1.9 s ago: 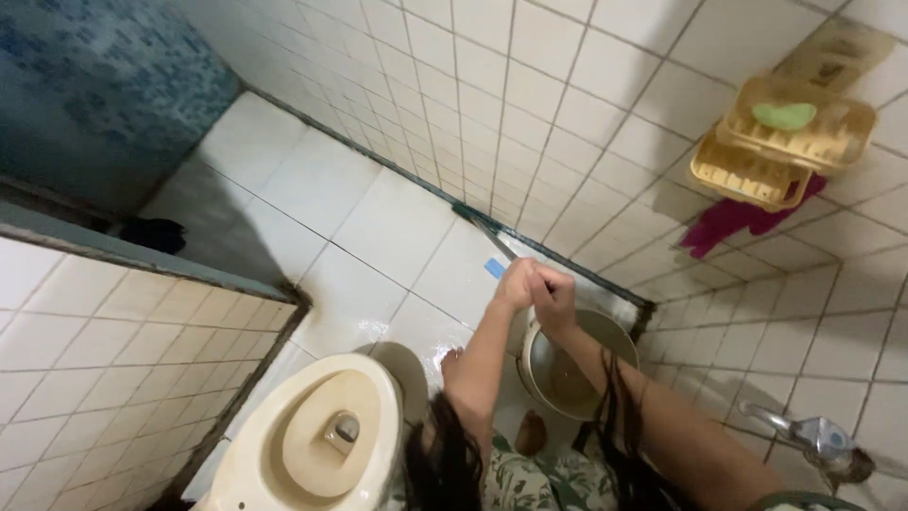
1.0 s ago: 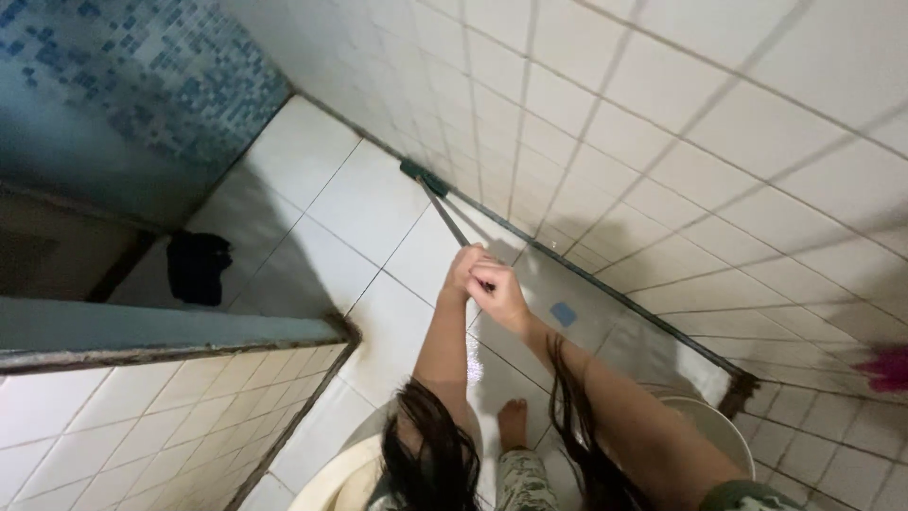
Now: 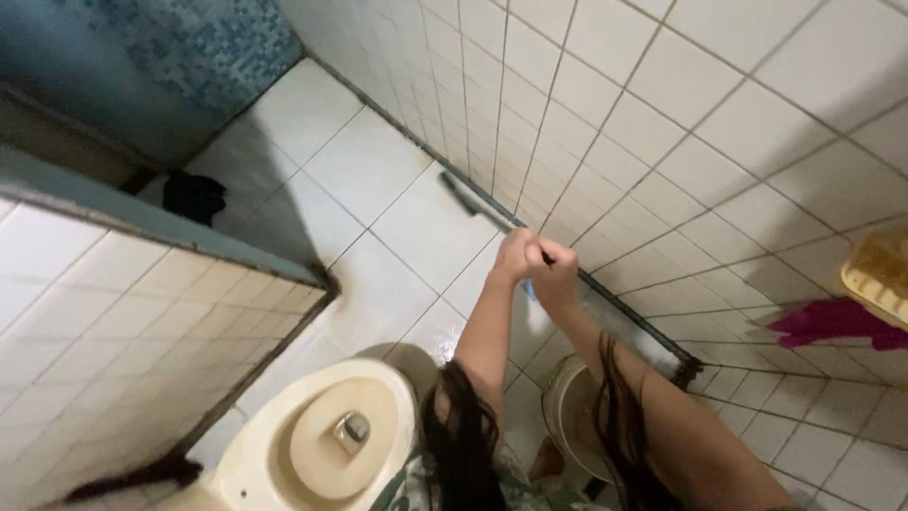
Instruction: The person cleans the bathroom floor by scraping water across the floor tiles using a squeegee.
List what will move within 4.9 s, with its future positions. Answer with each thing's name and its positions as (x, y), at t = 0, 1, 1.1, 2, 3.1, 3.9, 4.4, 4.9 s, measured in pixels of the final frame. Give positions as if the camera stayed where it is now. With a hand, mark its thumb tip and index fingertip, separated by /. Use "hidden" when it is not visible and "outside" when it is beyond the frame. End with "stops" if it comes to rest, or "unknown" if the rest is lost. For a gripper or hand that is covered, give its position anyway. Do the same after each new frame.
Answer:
long-handled dark green squeegee: (492, 217) (534, 287) (543, 288) (562, 302) (521, 228) (432, 179) (380, 261) (491, 265)
left hand: (545, 255)/(536, 252) (597, 324)/(589, 313) (594, 326)/(583, 313) (603, 339)/(592, 331) (550, 249)/(551, 260) (473, 228)/(475, 225) (450, 281)/(445, 279) (555, 288)/(549, 286)
right hand: (533, 244)/(535, 258) (585, 325)/(585, 338) (581, 329)/(580, 340) (586, 347)/(585, 352) (544, 251)/(546, 260) (447, 225)/(456, 234) (434, 269)/(438, 283) (542, 291)/(545, 306)

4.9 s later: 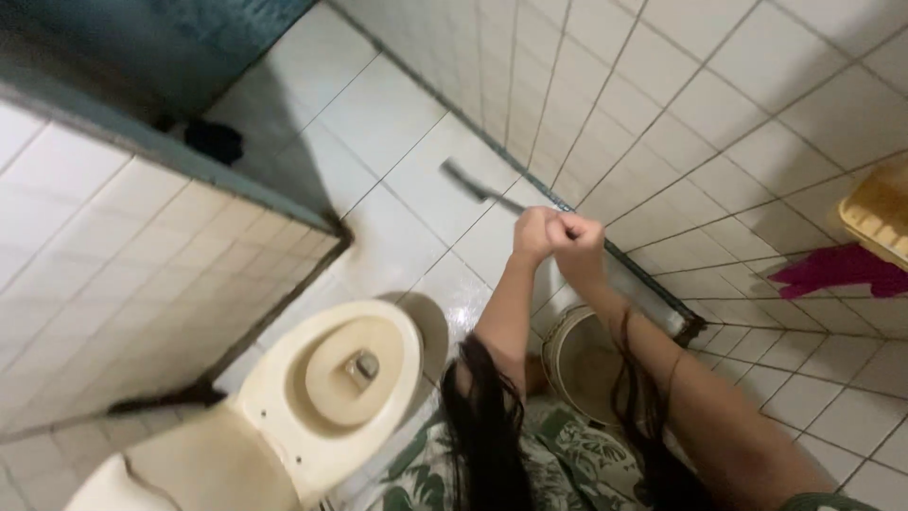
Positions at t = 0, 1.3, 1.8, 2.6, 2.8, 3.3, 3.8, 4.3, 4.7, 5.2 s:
long-handled dark green squeegee: (502, 202) (405, 261) (312, 299) (279, 237) (297, 218) (278, 218) (289, 226) (265, 259) (194, 282) (174, 309)
left hand: (565, 227)/(559, 226) (485, 255)/(478, 252) (387, 266)/(387, 273) (328, 193)/(337, 200) (347, 165)/(361, 178) (344, 186)/(340, 191) (312, 159)/(319, 178) (300, 214)/(304, 229) (228, 229)/(235, 238) (205, 289)/(224, 287)
right hand: (554, 224)/(556, 239) (465, 257)/(471, 267) (370, 301)/(378, 299) (323, 217)/(342, 214) (347, 182)/(366, 178) (317, 191)/(329, 191) (266, 149)/(279, 159) (264, 199)/(288, 208) (216, 249)/(232, 241) (199, 266)/(173, 263)

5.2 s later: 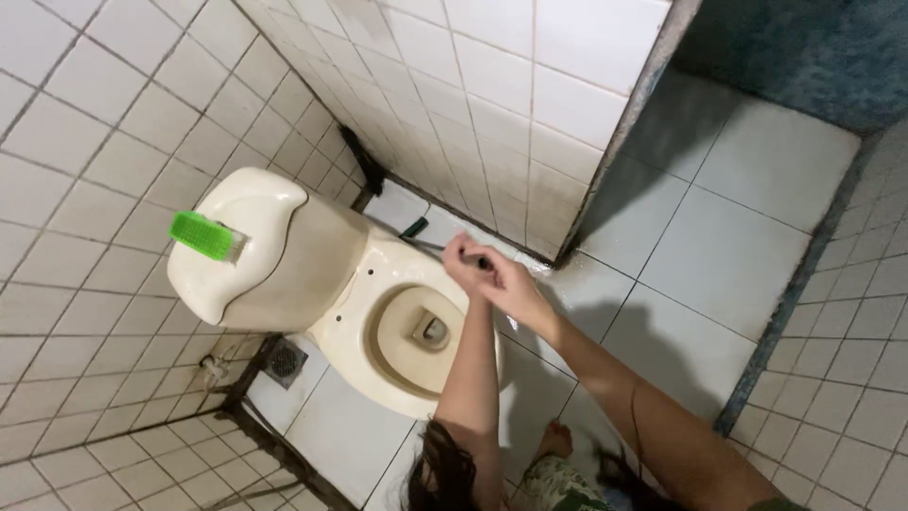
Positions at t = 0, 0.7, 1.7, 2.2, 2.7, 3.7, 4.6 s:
long-handled dark green squeegee: (430, 246) (443, 264) (498, 325) (520, 341) (564, 352) (607, 462) outside
left hand: (457, 238)/(464, 252) (477, 247)/(479, 267) (588, 319)/(590, 303) (596, 347)/(595, 326) (661, 379)/(641, 374) outside/(641, 506) outside
right hand: (477, 279)/(472, 256) (477, 279)/(472, 266) (582, 291)/(566, 310) (588, 337)/(575, 349) (663, 389)/(646, 391) outside outside

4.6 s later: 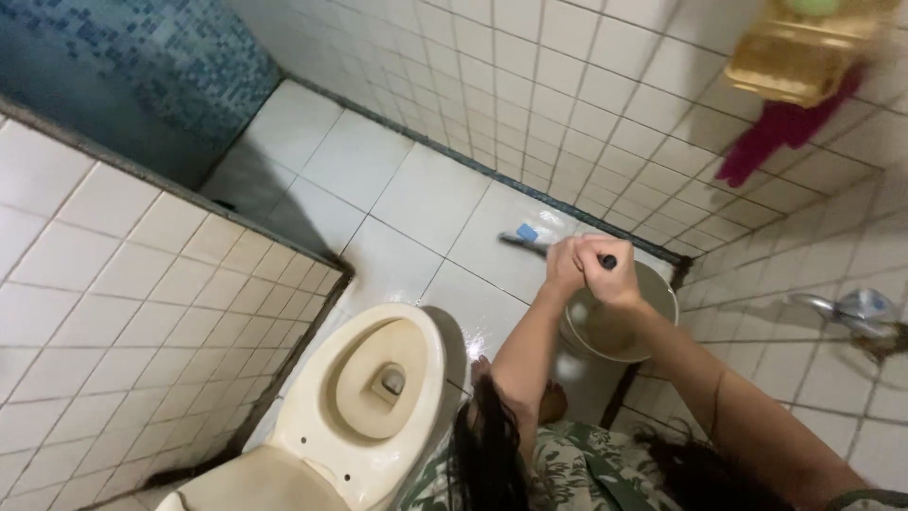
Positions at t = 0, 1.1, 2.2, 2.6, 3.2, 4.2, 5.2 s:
long-handled dark green squeegee: (536, 247) (497, 288) (517, 237) (454, 231) (505, 225) (555, 180) (434, 104)
left hand: (601, 253)/(589, 252) (518, 329)/(523, 333) (532, 290)/(535, 290) (482, 259)/(484, 254) (516, 257)/(516, 261) (594, 237)/(596, 237) (445, 148)/(442, 150)
right hand: (580, 246)/(586, 263) (493, 332)/(495, 336) (501, 286)/(502, 292) (455, 257)/(461, 263) (487, 248)/(493, 261) (591, 230)/(592, 235) (432, 133)/(438, 127)

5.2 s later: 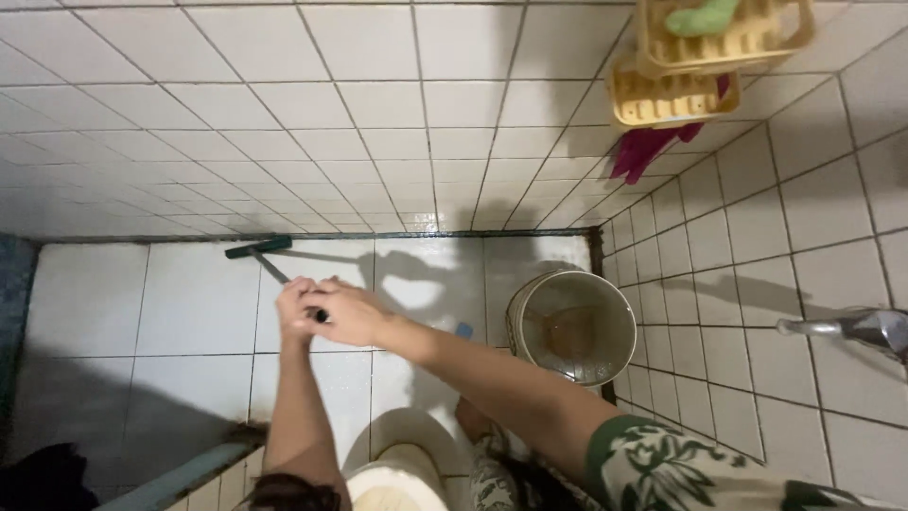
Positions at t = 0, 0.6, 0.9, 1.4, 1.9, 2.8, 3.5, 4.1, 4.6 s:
long-handled dark green squeegee: (272, 270) (466, 335) (488, 426) (436, 477) (429, 414) outside (469, 445) (498, 342) (558, 285)
left hand: (318, 292)/(316, 296) (522, 319)/(517, 335) (533, 411)/(532, 423) (481, 452)/(482, 464) (498, 411)/(488, 426) (492, 456)/(487, 451) (521, 431)/(521, 440) (566, 357)/(561, 371) (571, 276)/(573, 277)
right hand: (297, 330)/(297, 308) (518, 364)/(516, 373) (538, 476)/(533, 475) outside (472, 474)/(479, 477) (498, 495)/outside outside (540, 389)/(547, 398) (560, 303)/(567, 312)

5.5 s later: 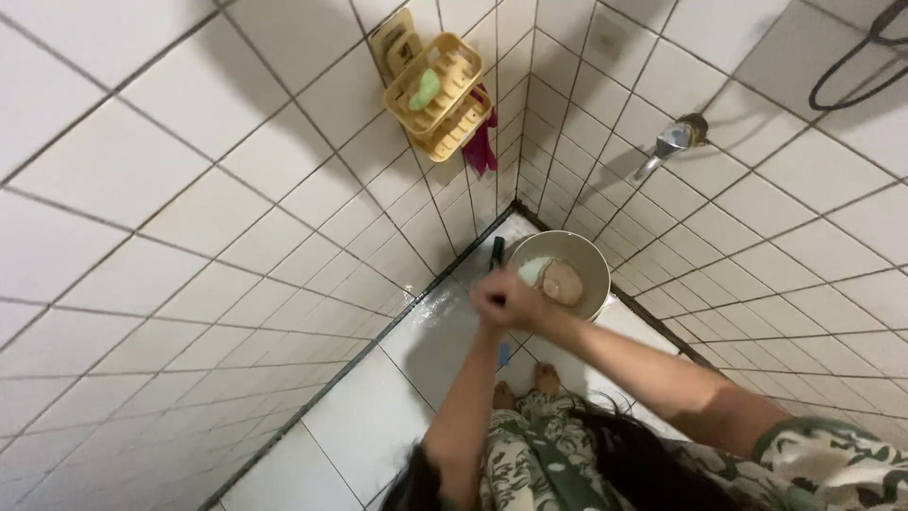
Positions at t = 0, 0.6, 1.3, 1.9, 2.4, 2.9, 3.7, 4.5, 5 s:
long-handled dark green squeegee: (495, 264) (510, 295) (504, 382) outside outside (483, 460) (502, 316) outside outside
left hand: (524, 287)/(524, 282) (533, 335)/(527, 334) (550, 401)/(553, 396) outside outside outside/(481, 505) (474, 372)/(479, 366) outside outside
right hand: (476, 298)/(487, 304) (500, 346)/(504, 351) (547, 405)/(543, 418) outside outside outside (427, 351)/(429, 370) outside outside

